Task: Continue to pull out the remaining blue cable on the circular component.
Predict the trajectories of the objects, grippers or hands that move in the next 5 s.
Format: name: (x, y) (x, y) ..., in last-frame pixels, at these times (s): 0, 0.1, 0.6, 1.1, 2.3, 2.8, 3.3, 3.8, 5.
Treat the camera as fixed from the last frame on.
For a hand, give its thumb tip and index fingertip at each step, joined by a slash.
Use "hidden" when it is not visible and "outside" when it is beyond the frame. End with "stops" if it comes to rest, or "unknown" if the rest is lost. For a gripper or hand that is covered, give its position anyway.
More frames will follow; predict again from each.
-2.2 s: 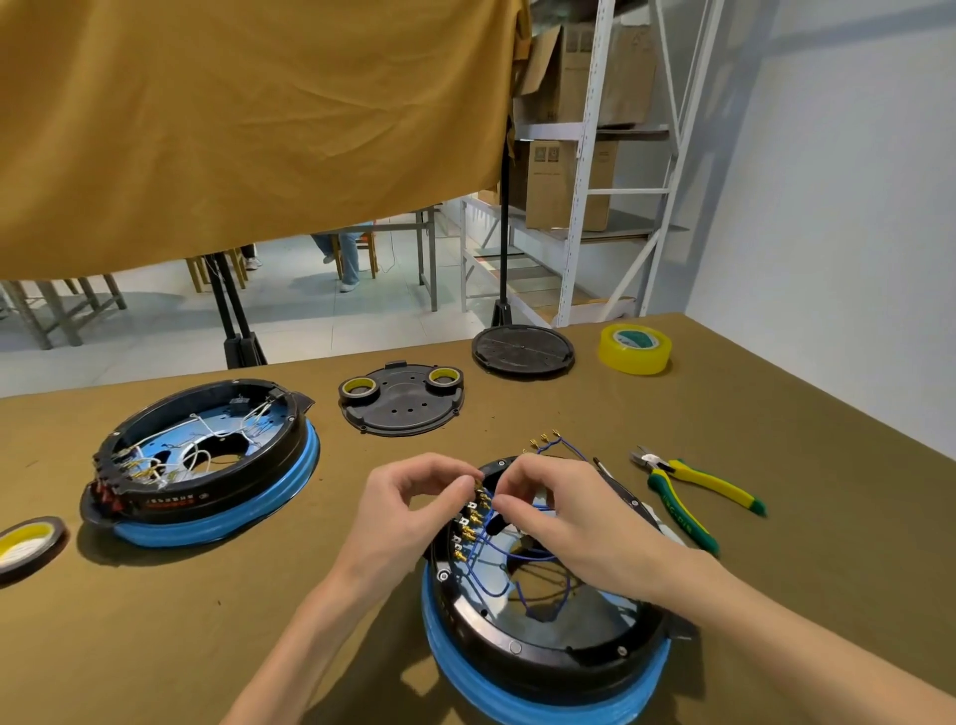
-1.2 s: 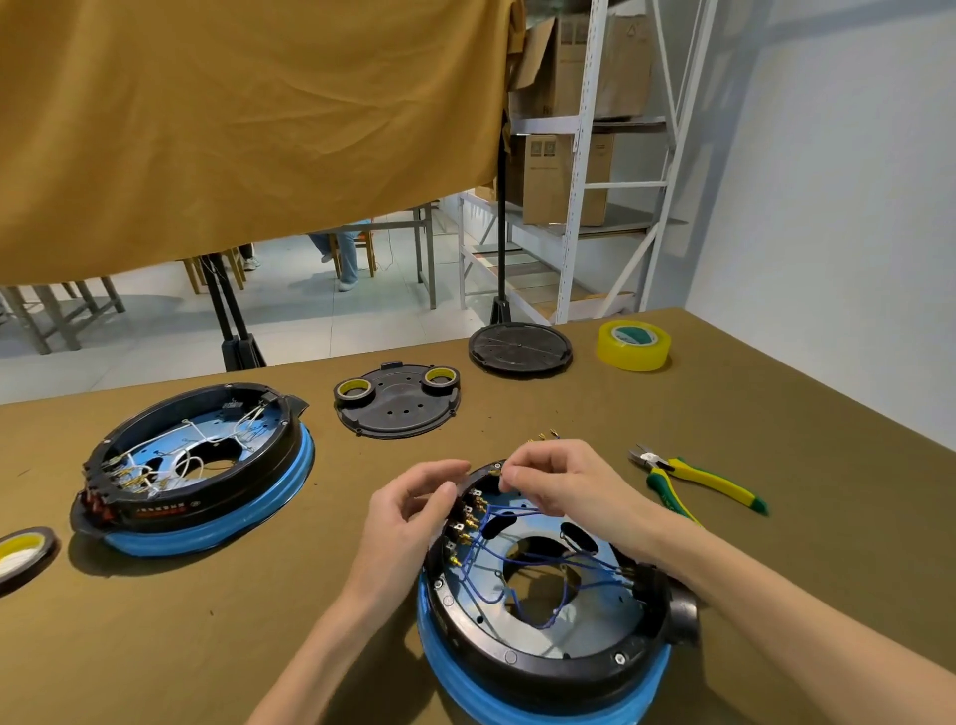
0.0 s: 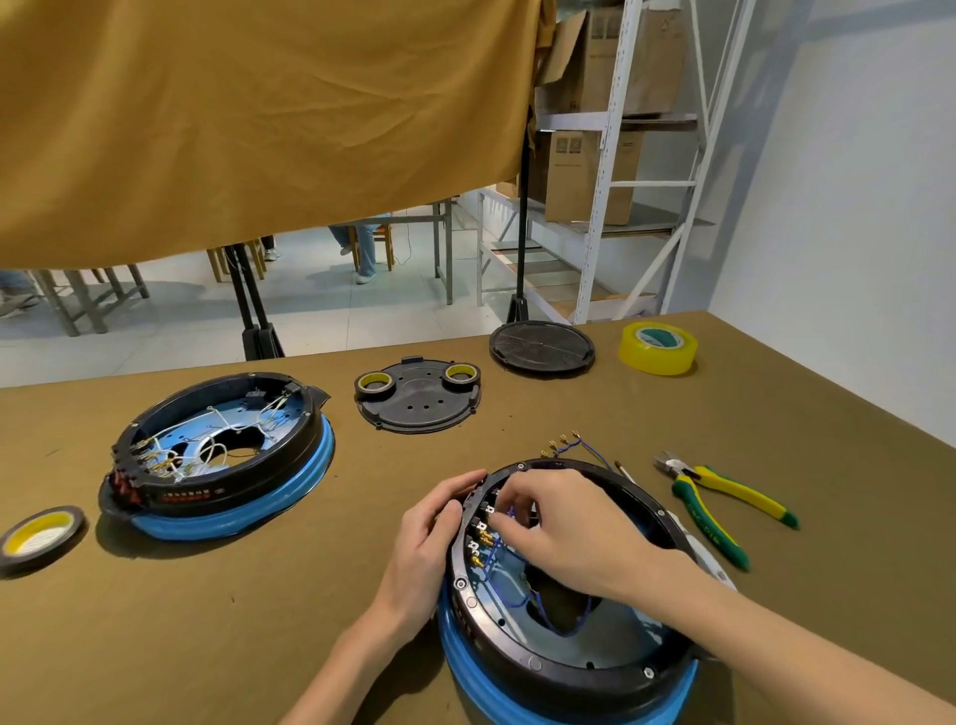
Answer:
short blue cable with brass terminals: hidden hidden hidden hidden hidden hidden (505, 537) (520, 557) (561, 404)
right hand: (488, 512)/(498, 516) (486, 520)/(499, 516) (484, 519)/(491, 529) (487, 523)/(497, 527) (496, 535)/(504, 539) (500, 535)/(507, 541) (502, 539)/(508, 545) (503, 543)/(516, 555) (554, 400)/(546, 407)

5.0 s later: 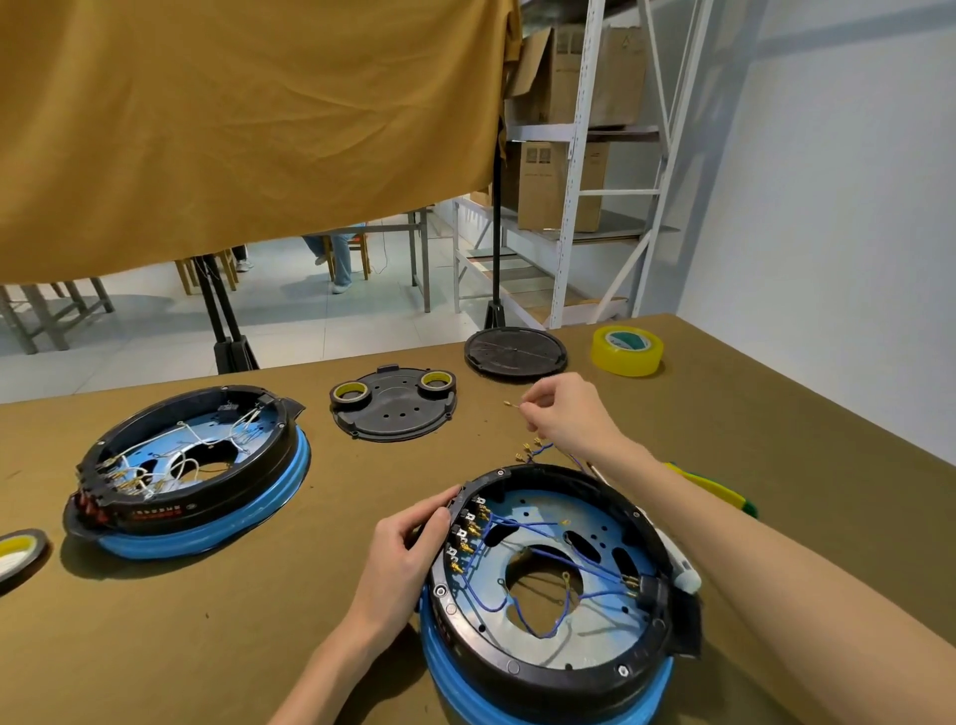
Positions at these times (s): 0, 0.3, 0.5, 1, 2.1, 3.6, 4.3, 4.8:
short blue cable with brass terminals: (518, 405) (531, 450) (561, 457) stops
right hand: (526, 404)/(518, 410) (536, 435)/(530, 433) (528, 422)/(518, 420) (482, 512)/(489, 519) (473, 518)/(479, 520) (477, 522)/(484, 529) (491, 504)/(499, 501) (488, 506)/(518, 523)

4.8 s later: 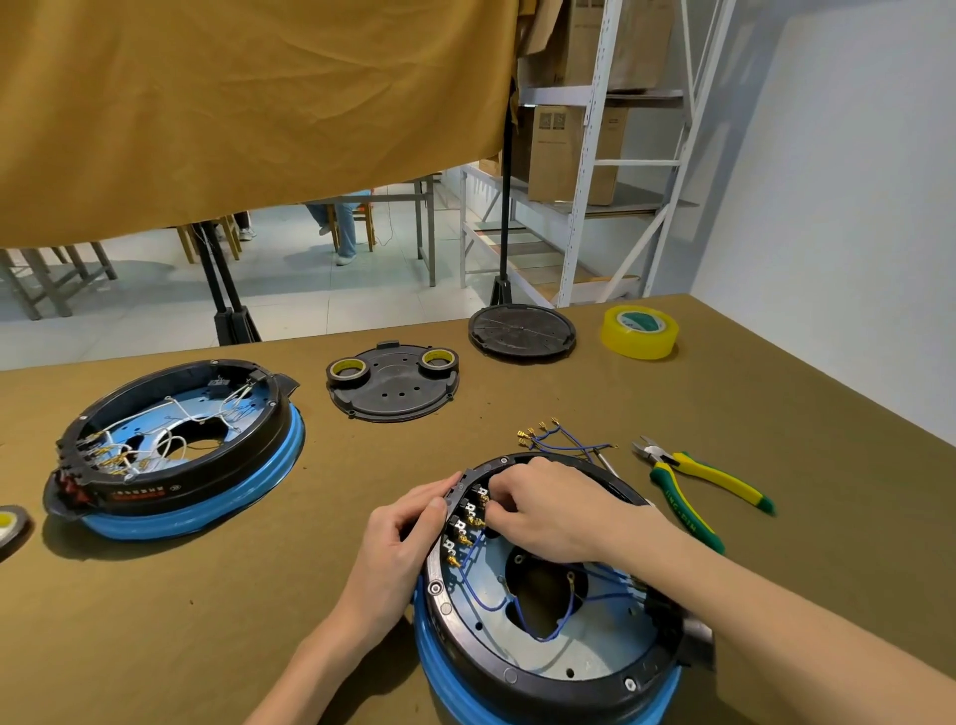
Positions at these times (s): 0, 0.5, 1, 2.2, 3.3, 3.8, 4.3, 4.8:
short blue cable with brass terminals: (490, 504) (490, 502) (489, 503) (512, 480) (548, 430) (560, 446) stops
left hand: (444, 498)/(465, 475) (447, 497)/(467, 474) (448, 496)/(469, 475) (454, 501)/(468, 469) (476, 499)/(471, 441) (456, 494)/(471, 462) stops
right hand: (488, 497)/(520, 515) (487, 499)/(523, 519) (487, 502)/(524, 518) (509, 459)/(530, 494) (542, 413)/(538, 427) (542, 412)/(532, 411) (450, 563)/(464, 564) (460, 575)/(471, 573)

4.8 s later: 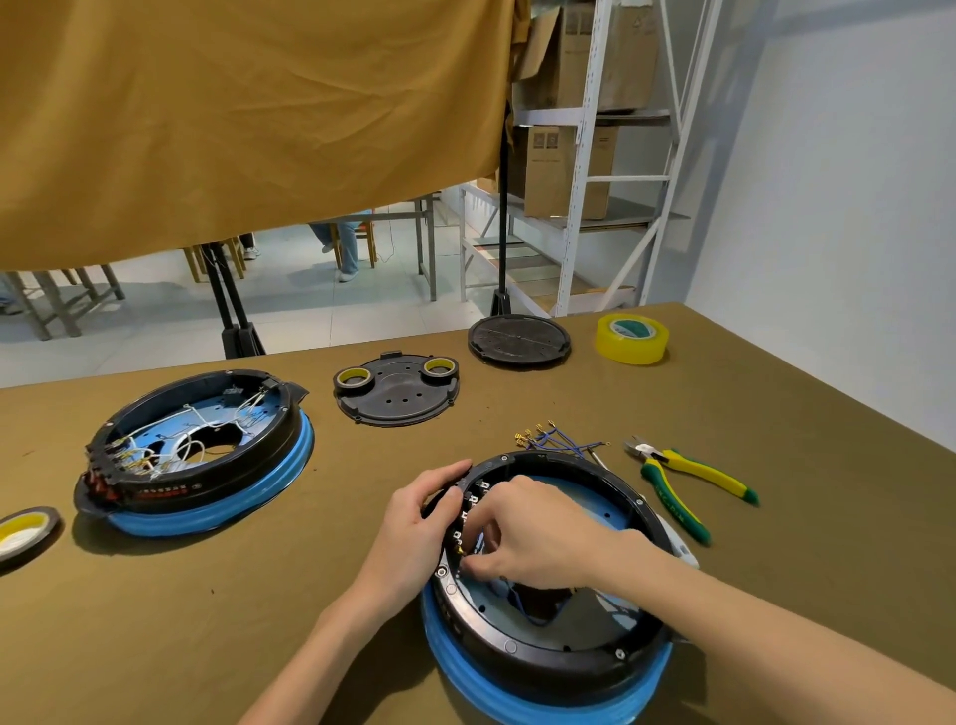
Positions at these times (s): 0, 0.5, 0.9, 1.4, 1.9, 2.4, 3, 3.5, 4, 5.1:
long branched blue cable: (487, 583) (487, 583) (503, 585) stops
right hand: (462, 560)/(472, 558) (498, 492)/(503, 491) (481, 504)/(500, 517) (478, 504)/(497, 520) (480, 501)/(502, 520) (481, 502)/(498, 523) (483, 503)/(497, 523) (494, 503)/(503, 502) (478, 511)/(490, 517) (476, 515)/(484, 534)

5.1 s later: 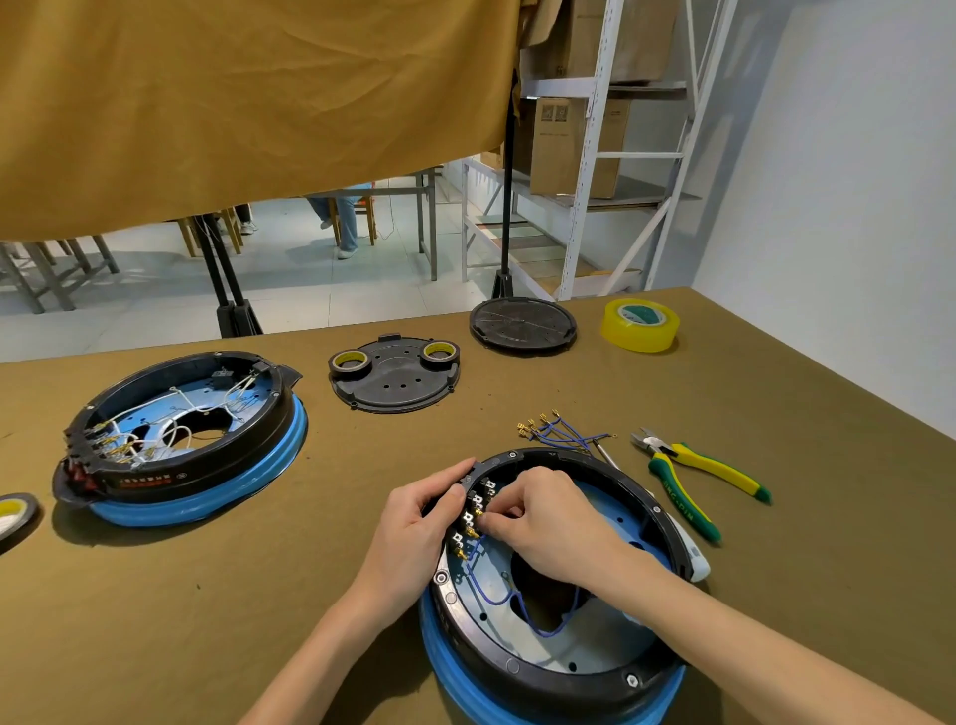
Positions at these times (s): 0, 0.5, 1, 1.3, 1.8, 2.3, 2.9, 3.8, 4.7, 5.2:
long branched blue cable: (503, 598) (504, 599) (502, 598) (502, 603) (500, 606) (469, 559) (469, 555) (520, 553) (531, 465) (619, 583)
left hand: (455, 487)/(467, 457) (455, 487)/(467, 458) (455, 488)/(469, 456) (455, 486)/(468, 457) (455, 486)/(468, 456) (456, 486)/(470, 456) (452, 488)/(465, 457) (458, 485)/(471, 457) (484, 476)/(485, 499) (643, 587)/(633, 564)
right hand: (477, 511)/(485, 532) (479, 505)/(491, 510) (463, 523)/(472, 537) (463, 524)/(480, 545) (455, 551)/(468, 558) (464, 546)/(494, 568) (462, 546)/(493, 566) (480, 481)/(483, 499) (605, 439)/(597, 440) (609, 448)/(631, 490)

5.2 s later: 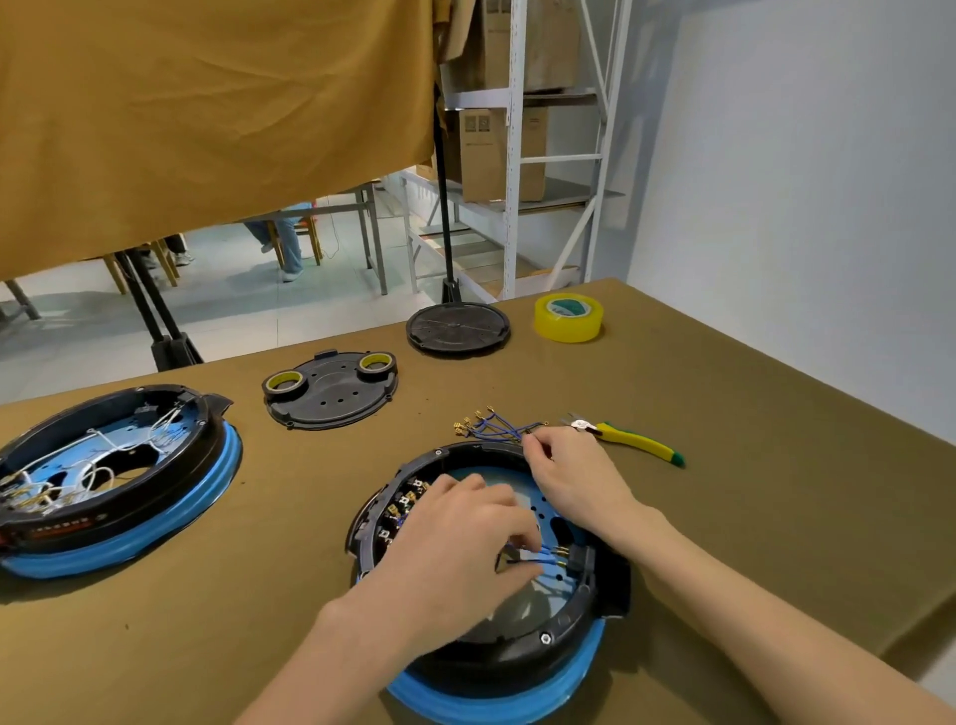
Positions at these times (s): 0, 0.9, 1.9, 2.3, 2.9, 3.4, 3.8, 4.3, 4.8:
long branched blue cable: (533, 555) (550, 563) (549, 562) (546, 555) (505, 506) (474, 474) (457, 475) (439, 482) (446, 384)
left hand: (553, 554)/(547, 535) (552, 557)/(541, 572) (550, 554)/(529, 572) (547, 556)/(528, 573) (517, 507)/(511, 494) (446, 506)/(450, 464) (411, 489)/(418, 476) (426, 501)/(426, 492) (406, 476)/(415, 451)
right hand: (528, 434)/(549, 470) (526, 435)/(544, 471) (523, 434)/(545, 471) (524, 434)/(543, 472) (485, 432)/(491, 481) (529, 435)/(521, 426) (512, 466)/(501, 458) (415, 465)/(413, 443) (455, 390)/(451, 388)

